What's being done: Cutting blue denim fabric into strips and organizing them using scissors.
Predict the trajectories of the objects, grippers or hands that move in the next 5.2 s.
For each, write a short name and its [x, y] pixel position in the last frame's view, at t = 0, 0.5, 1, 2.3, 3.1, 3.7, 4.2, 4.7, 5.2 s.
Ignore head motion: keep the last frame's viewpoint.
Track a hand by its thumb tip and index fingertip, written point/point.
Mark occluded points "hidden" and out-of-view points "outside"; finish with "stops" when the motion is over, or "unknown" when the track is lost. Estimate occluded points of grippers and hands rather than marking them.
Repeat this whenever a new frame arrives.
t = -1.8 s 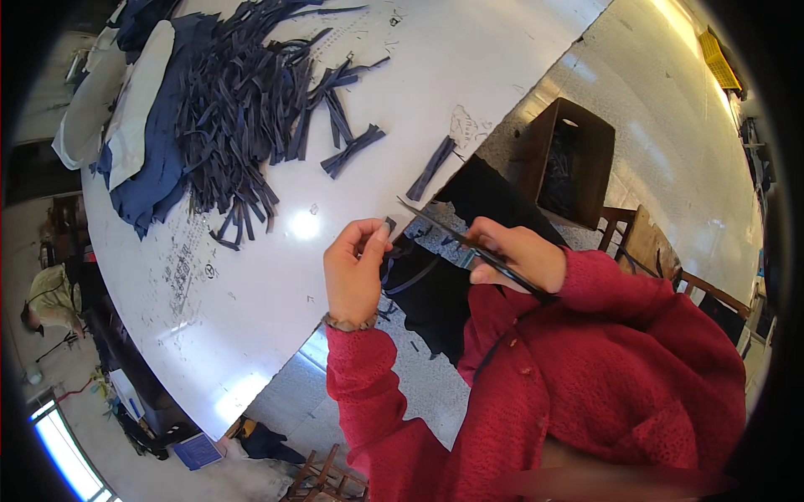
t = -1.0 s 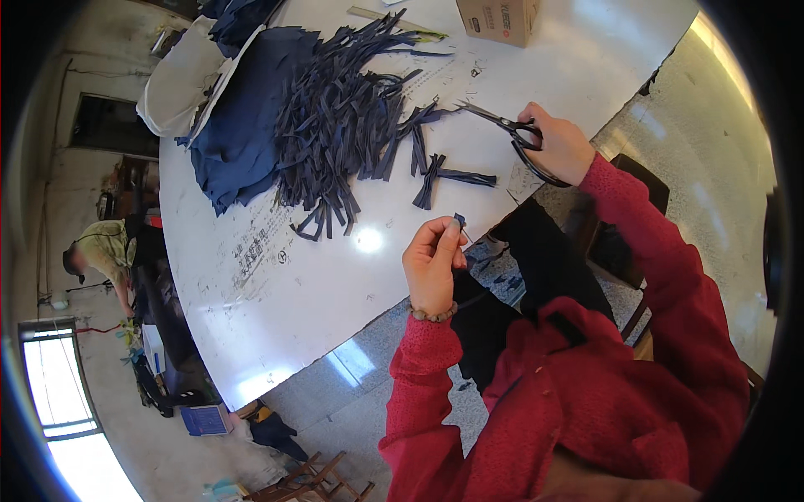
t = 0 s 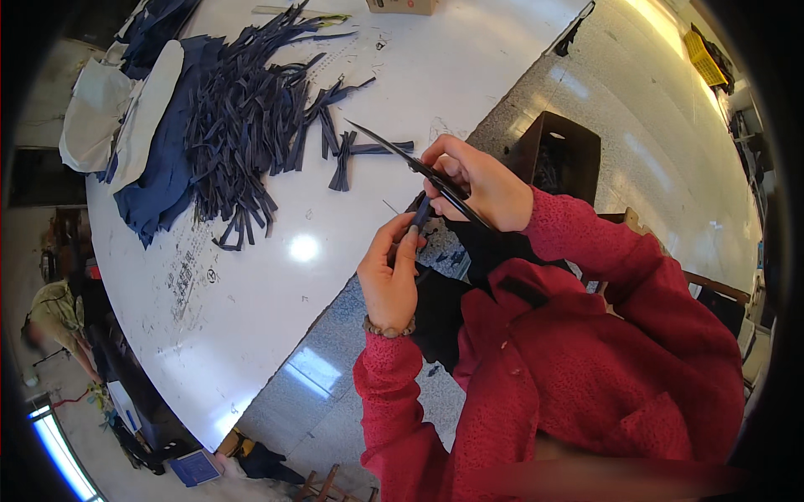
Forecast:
black scissors: [425, 172] [441, 163] [449, 155] [427, 158] [449, 209] [465, 256] [459, 259] [457, 260] [447, 257]
left hand: [411, 232]/[410, 218] [397, 241]/[396, 233] [408, 240]/[410, 228] [392, 222]/[390, 223] stops
right hand: [437, 206]/[427, 170] [444, 200]/[441, 164] [450, 185]/[450, 155] [442, 181]/[443, 150] [448, 235]/[460, 206] [464, 278]/[466, 260] [462, 282]/[465, 265] [457, 282]/[460, 265] [439, 273]/[445, 260]

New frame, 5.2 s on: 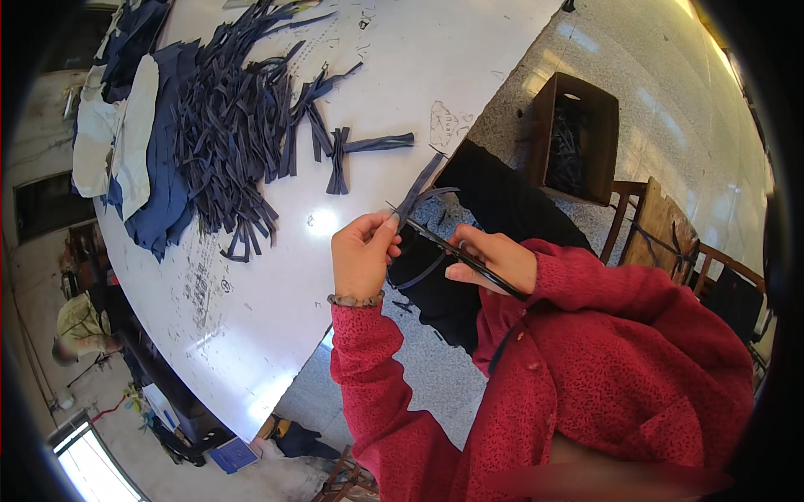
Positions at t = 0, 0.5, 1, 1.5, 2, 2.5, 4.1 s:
black scissors: [457, 252] [453, 250] [421, 231] [392, 212] [476, 149] [498, 168] [452, 208]
bunch of long denim strips: [410, 203] [407, 204] [358, 208] [346, 258] [430, 229] [451, 235] [447, 250]
left hand: [393, 219]/[395, 218] [389, 219]/[393, 217] [348, 208]/[354, 204] [330, 205]/[334, 200] [420, 232]/[433, 221] [443, 249]/[433, 213] [447, 262]/[438, 256]
right hand: [448, 273]/[456, 254] [440, 266]/[453, 253] [406, 255]/[428, 233] [386, 241]/[403, 209] [479, 158]/[466, 160] [501, 184]/[490, 178] [458, 249]/[445, 214]

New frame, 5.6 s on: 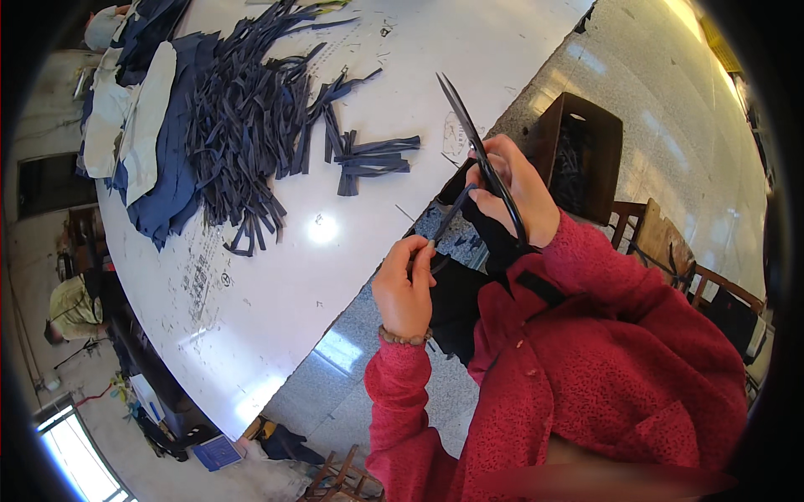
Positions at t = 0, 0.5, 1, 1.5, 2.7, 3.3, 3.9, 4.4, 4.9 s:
black scissors: [485, 161] [462, 190] [405, 222] [359, 253] [447, 154] [450, 61] stops
bunch of long denim strips: [448, 220] [464, 229] [424, 255] [389, 275] [429, 217] [275, 323] [455, 302] [506, 258] [449, 327]
left hand: [424, 249]/[424, 244] [463, 244]/[451, 218] [422, 258]/[423, 241] [383, 274]/[384, 251] [407, 243]/[406, 242] [193, 346]/[191, 323] [378, 359]/[385, 356] [297, 424]/[301, 419] [352, 374]/[361, 373]
right hand: [474, 198]/[474, 160] [477, 216]/[460, 174] [434, 237]/[410, 200] [389, 253]/[365, 227] [453, 186]/[441, 141] [460, 75]/[456, 44] [460, 199]/[454, 220] [546, 131]/[547, 143] [489, 204]/[484, 231]

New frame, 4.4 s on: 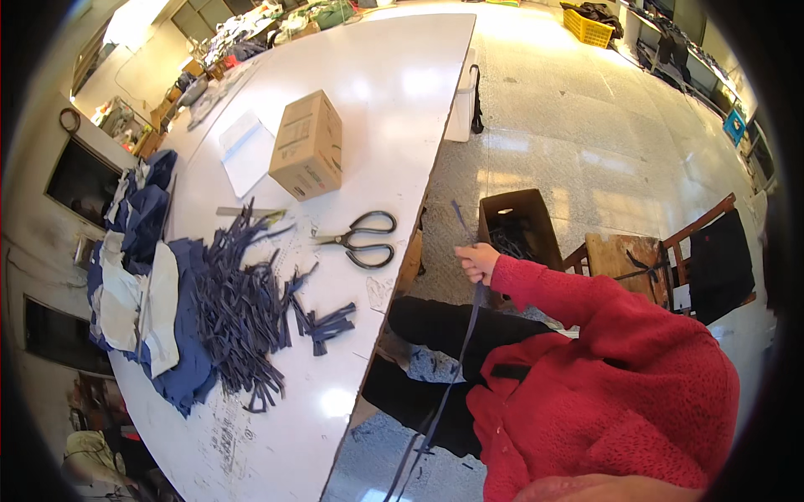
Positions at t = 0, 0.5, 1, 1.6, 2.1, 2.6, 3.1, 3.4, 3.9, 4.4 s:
black scissors: [357, 238] [357, 238] [357, 238] [357, 238] [358, 239] [442, 371] [433, 371] [433, 369] [384, 248] [344, 230]
bunch of long denim strips: [462, 358] [432, 425] [418, 389] [376, 372] [352, 374] [358, 376] [364, 379] [363, 378] [360, 383] [354, 389]
left hand: outside [369, 488]/[377, 486] [415, 398]/[420, 395] [379, 383]/[379, 380] [355, 380]/[357, 378] [356, 385]/[353, 387] [364, 387]/[361, 387] [364, 386]/[361, 387] [360, 392]/[362, 392] [357, 398]/[359, 396]
right hand: [458, 245]/[463, 254] [423, 324]/[430, 344] [406, 373]/[408, 375] [384, 292]/[381, 275] [393, 246]/[367, 224] [473, 404]/[448, 370] [450, 392]/[445, 375] [451, 390]/[447, 373] [402, 258]/[390, 232] [368, 341]/[355, 336]

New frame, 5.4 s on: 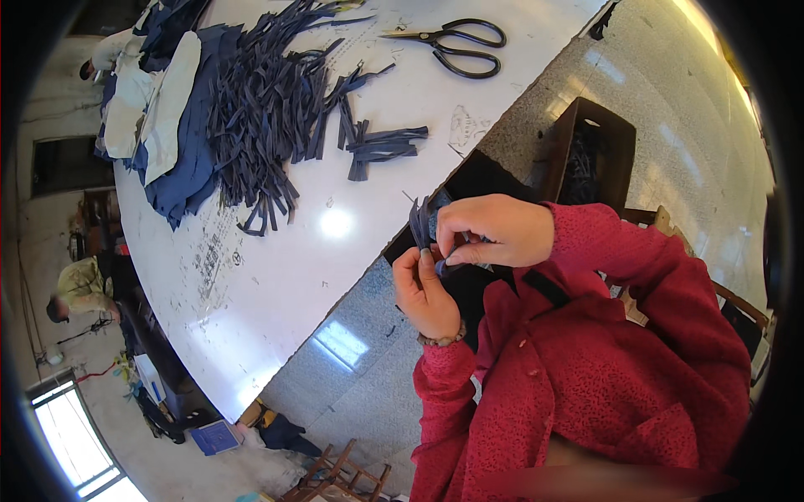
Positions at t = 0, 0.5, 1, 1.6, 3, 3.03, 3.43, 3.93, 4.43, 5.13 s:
bunch of long denim strips: [423, 235] [446, 232] [455, 235] [431, 237] [451, 255] [451, 254] [447, 254] [457, 252] [457, 256] [450, 252]
left hand: [419, 256]/[419, 250] [444, 263]/[443, 255] [448, 259]/[448, 252] [429, 260]/[431, 254] [455, 272]/[456, 259] [453, 272]/[456, 259] [440, 267]/[441, 252] [457, 269]/[448, 252] [467, 270]/[462, 255] [460, 264]/[461, 248]
right hand: [456, 260]/[454, 247] [461, 227]/[462, 219] [464, 227]/[462, 220] [463, 228]/[459, 215] [458, 242]/[457, 237] [458, 242]/[457, 237] [461, 254]/[459, 247] [459, 238]/[454, 231] [458, 248]/[458, 244] [459, 248]/[450, 239]

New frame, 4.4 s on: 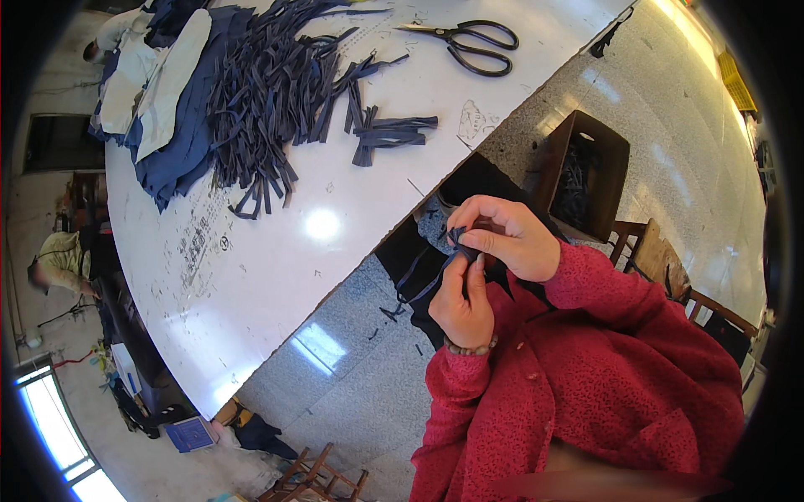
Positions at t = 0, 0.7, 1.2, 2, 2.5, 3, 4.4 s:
bunch of long denim strips: [462, 247] [455, 243] [451, 244] [455, 246] [455, 250] [452, 238] [352, 221]
left hand: [470, 262]/[466, 247] [465, 256]/[465, 240] [457, 254]/[461, 245] [459, 258]/[461, 249] [465, 258]/[458, 237] [452, 246]/[446, 234] [346, 239]/[357, 235]
right hand: [464, 238]/[464, 235] [465, 238]/[455, 229] [462, 243]/[456, 231] [457, 238]/[460, 237] [457, 243]/[457, 224] [461, 228]/[463, 208] [321, 72]/[323, 61]

